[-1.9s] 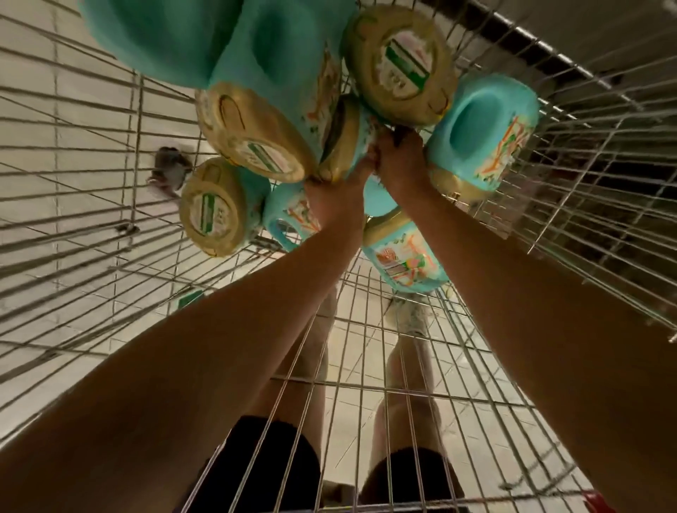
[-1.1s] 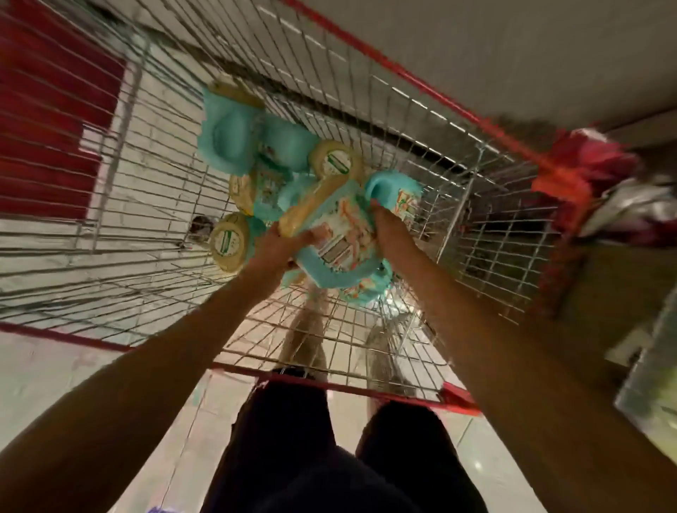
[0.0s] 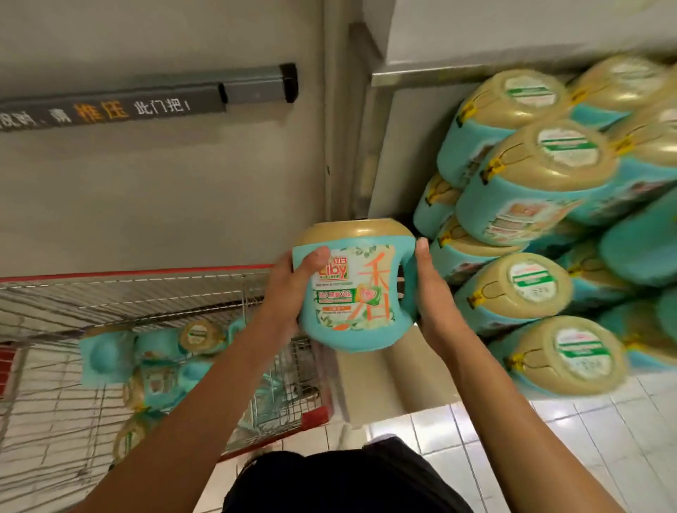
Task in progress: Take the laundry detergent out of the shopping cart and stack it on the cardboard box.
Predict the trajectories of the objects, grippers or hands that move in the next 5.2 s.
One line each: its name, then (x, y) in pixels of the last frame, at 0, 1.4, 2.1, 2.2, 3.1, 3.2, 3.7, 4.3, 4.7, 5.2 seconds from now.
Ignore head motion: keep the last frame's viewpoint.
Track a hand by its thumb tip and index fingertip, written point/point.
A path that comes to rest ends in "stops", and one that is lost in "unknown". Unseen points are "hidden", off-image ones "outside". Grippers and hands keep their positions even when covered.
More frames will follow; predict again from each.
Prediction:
teal detergent jug with gold lid: (355, 283) (566, 249) (560, 244) stops
teal detergent jug with gold lid: (108, 356) (108, 356) (108, 356) (108, 356) (108, 356) (108, 356) (114, 346) (154, 357) (146, 363) (167, 353)
left hand: (330, 255)/(333, 256) (593, 294)/(540, 210) (312, 287)/(320, 280) (250, 300)/(259, 294) (75, 398)/(72, 397) (76, 387)/(85, 388) (97, 371)/(104, 377) (106, 365)/(126, 365) (85, 362)/(125, 363) (87, 349)/(133, 340)
right hand: (418, 239)/(380, 255) (648, 283)/(614, 268) (399, 320)/(392, 310) (348, 317)/(340, 313) (105, 346)/(104, 350) (104, 345)/(102, 352) (93, 357)/(130, 335) (170, 363)/(158, 360) (158, 351)/(151, 355) (177, 305)/(172, 326)

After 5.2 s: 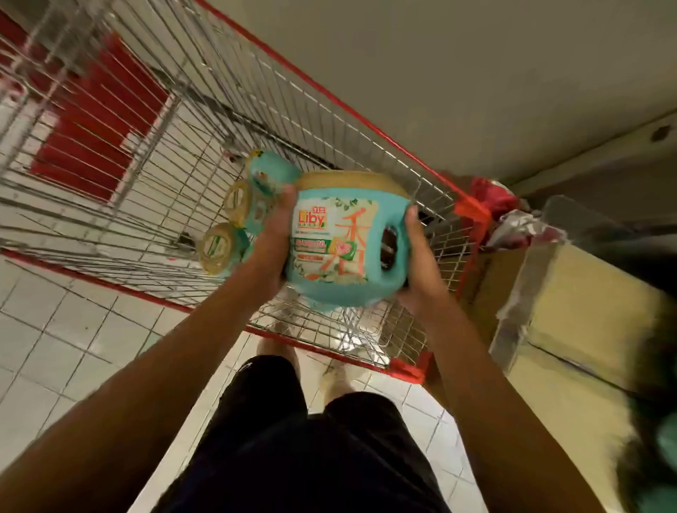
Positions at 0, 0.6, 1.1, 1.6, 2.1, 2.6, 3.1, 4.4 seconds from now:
teal detergent jug with gold lid: (347, 239) (565, 381) outside outside outside outside outside outside
left hand: (290, 185)/(330, 204) (591, 315)/(583, 341) outside outside outside outside outside (206, 241)/(213, 236)
right hand: (407, 204)/(369, 214) outside/(655, 386) outside outside outside outside outside (291, 233)/(288, 230)

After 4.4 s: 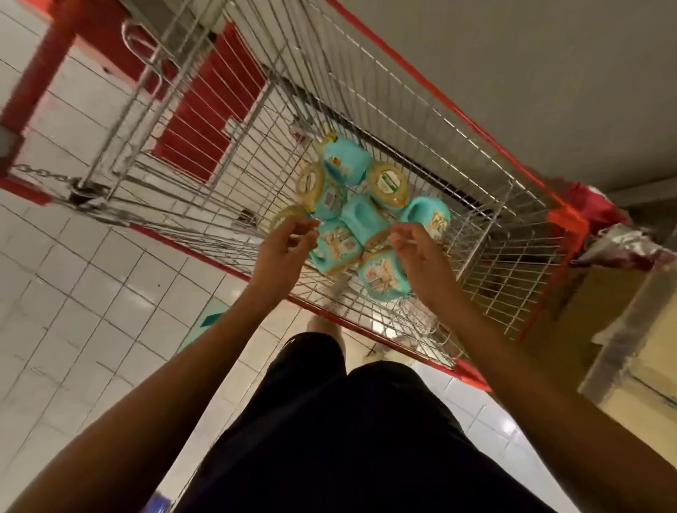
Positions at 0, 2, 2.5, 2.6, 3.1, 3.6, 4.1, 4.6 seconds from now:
teal detergent jug with gold lid: (365, 220) (360, 209) (476, 240) (508, 268) outside outside outside outside
left hand: (310, 235)/(315, 230) (344, 204)/(352, 212) (443, 237)/(432, 221) (477, 267)/(446, 230) (659, 412)/(627, 306) (664, 500)/outside outside outside
right hand: (394, 236)/(389, 231) (368, 222)/(363, 172) (532, 257)/(555, 214) (587, 264)/(566, 241) outside outside outside outside

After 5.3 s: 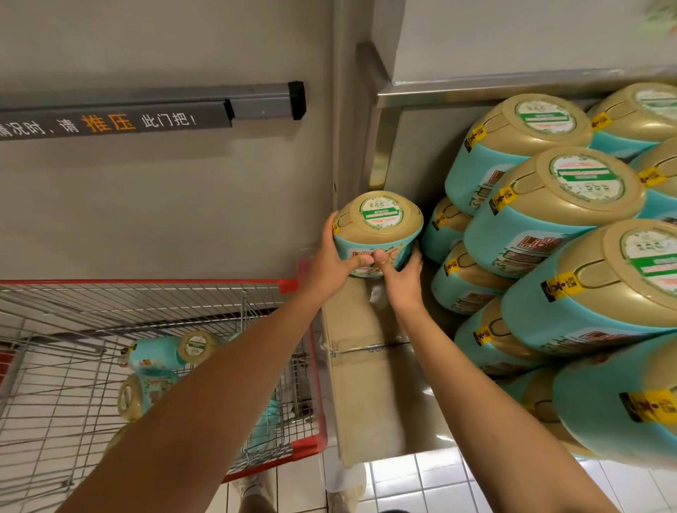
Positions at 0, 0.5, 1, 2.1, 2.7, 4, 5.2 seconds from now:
teal detergent jug with gold lid: (146, 393) (146, 393) (146, 393) (146, 393) (146, 391) (142, 384) (384, 365)
left hand: (371, 263)/(343, 218) (367, 264)/(338, 225) (165, 353)/(172, 346) (121, 404)/(116, 407) (146, 382)/(123, 396) (107, 383)/(142, 380) (355, 402)/(349, 344)
right hand: (373, 250)/(409, 242) (379, 269)/(401, 269) (242, 320)/(250, 307) (166, 374)/(172, 378) (165, 372)/(175, 382) (181, 346)/(171, 365) (396, 381)/(421, 334)

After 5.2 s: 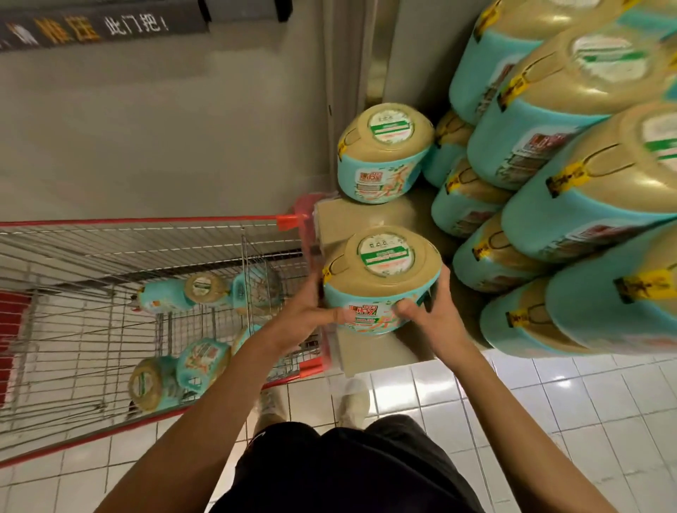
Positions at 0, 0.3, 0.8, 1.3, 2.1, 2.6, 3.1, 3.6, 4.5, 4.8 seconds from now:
teal detergent jug with gold lid: (381, 279) (392, 262) (398, 217) (393, 205) stops
teal detergent jug with gold lid: (156, 383) (156, 383) (156, 383) (156, 383) (156, 383) (156, 383) (156, 383) (156, 375) (147, 323) (157, 310)
left hand: (354, 318)/(347, 266) (365, 305)/(353, 245) (371, 260)/(359, 221) (369, 243)/(352, 208) (171, 303)/(185, 297) (126, 348)/(136, 351) (148, 388)/(139, 395) (168, 378)/(131, 393) (104, 312)/(118, 316) (112, 292)/(142, 300)
right hand: (393, 294)/(419, 254) (397, 298)/(431, 250) (410, 244)/(424, 223) (401, 240)/(420, 225) (234, 286)/(233, 279) (160, 308)/(160, 311) (153, 339)/(157, 346) (149, 355)/(157, 360) (169, 286)/(158, 309) (174, 272)/(174, 299)

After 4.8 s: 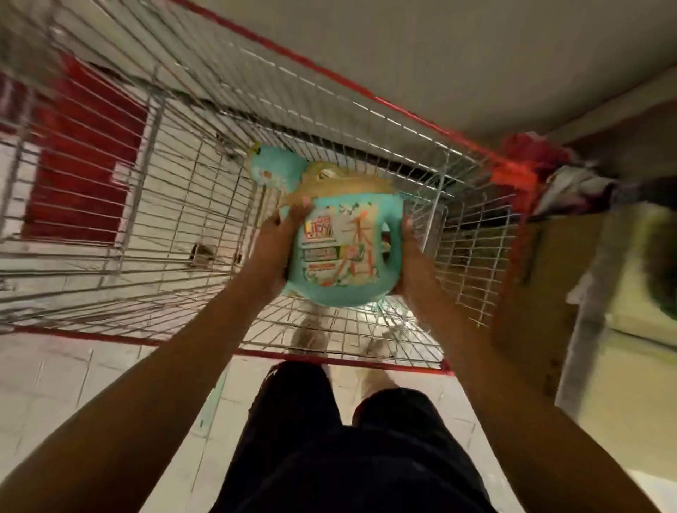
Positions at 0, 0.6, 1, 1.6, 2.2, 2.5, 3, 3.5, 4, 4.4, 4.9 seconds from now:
teal detergent jug with gold lid: (343, 241) (554, 332) (664, 399) outside outside outside outside hidden hidden hidden hidden
teal detergent jug with gold lid: (291, 264) (291, 264) (291, 264) (291, 264) (291, 264) (291, 264) (291, 264) (291, 264) (291, 264) (294, 262) (292, 239)
left hand: (312, 203)/(322, 215) (602, 296)/(582, 294) outside outside outside (643, 401)/(651, 365) (380, 345)/(383, 331) (263, 272)/(261, 267) (262, 259)/(258, 261) (267, 252)/(275, 265) unknown
right hand: (406, 216)/(364, 235) (654, 341)/(569, 312) outside outside outside (669, 447)/(651, 435) (491, 346)/(477, 342) (329, 248)/(325, 252) (312, 230)/(312, 231) (295, 235)/(302, 250) (302, 213)/(296, 231)

